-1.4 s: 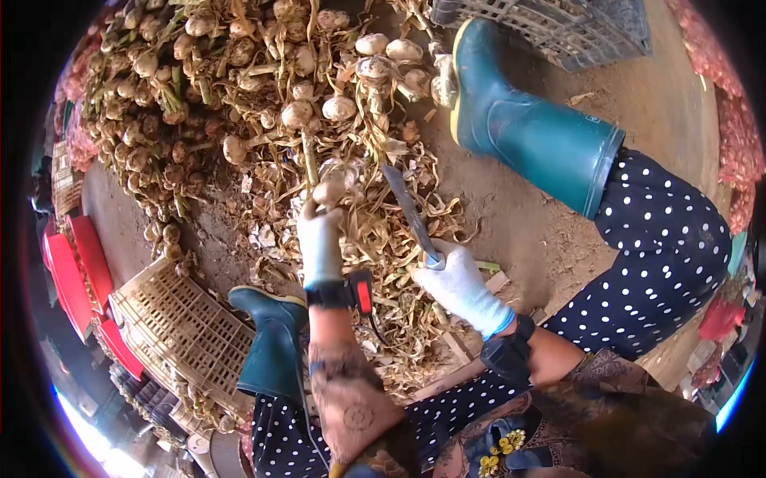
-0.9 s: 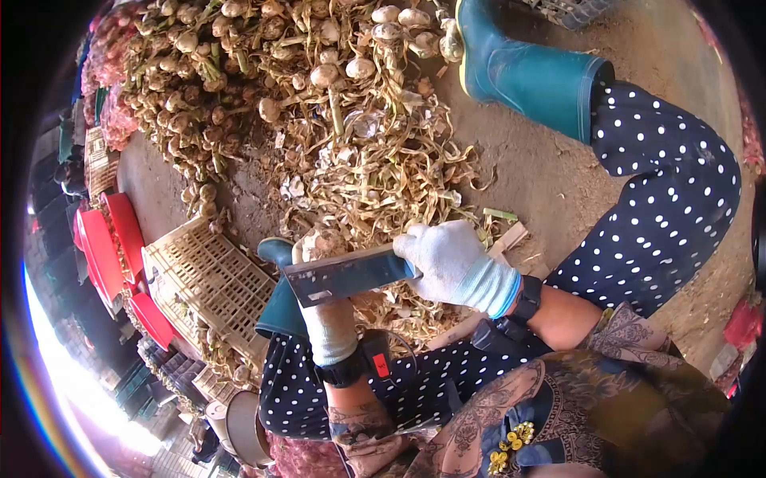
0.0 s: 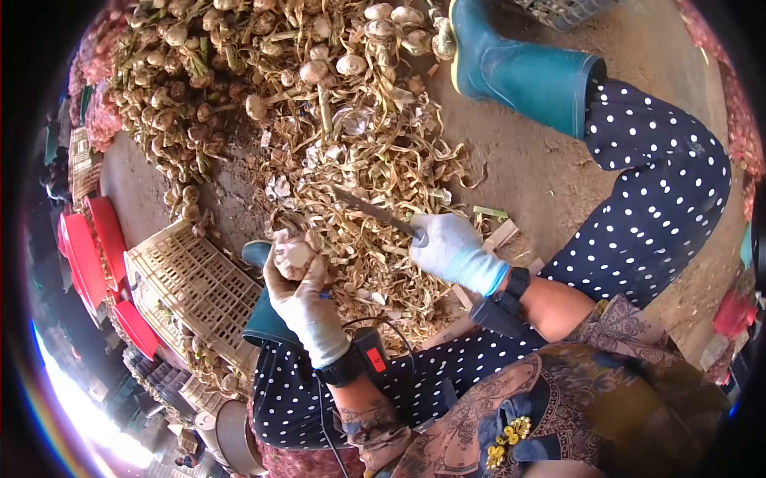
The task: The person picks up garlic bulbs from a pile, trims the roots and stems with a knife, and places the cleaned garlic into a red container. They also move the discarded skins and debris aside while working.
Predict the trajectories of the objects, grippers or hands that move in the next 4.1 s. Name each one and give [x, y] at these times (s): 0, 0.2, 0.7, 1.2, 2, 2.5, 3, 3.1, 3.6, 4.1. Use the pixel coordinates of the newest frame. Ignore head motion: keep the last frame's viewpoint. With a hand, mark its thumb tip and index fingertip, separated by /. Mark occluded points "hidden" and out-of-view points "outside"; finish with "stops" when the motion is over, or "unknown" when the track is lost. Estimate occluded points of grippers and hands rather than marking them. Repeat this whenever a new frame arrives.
broad-bladed knife: [378, 214] [355, 212] [378, 219] [381, 184] [391, 158] [346, 253] [365, 276] [364, 276] [384, 229] hidden
garlic bulb with dry stem: [293, 257] [287, 258] [290, 263] [173, 275] hidden hidden hidden hidden hidden hidden
garlic bulb with long greenish stem: [314, 72] [314, 72] [314, 72] [314, 72] [299, 134] [314, 227] [331, 264] [333, 263] [282, 266] [297, 249]
left hand: [318, 259]/[282, 238] [308, 261]/[283, 244] [289, 265]/[285, 253] [155, 279]/[153, 257] [309, 136]/[298, 121] [341, 250]/[301, 211] [355, 276]/[318, 250] [353, 278]/[317, 251] [296, 266]/[277, 249] [280, 261]/[288, 246]
right hand: [416, 239]/[414, 235] [391, 249]/[395, 242] [406, 239]/[409, 233] [399, 228]/[402, 222] [409, 202]/[411, 196] [414, 252]/[410, 235] [418, 265]/[409, 252] [418, 261]/[410, 250] [410, 242]/[407, 234] [406, 247]/[411, 248]

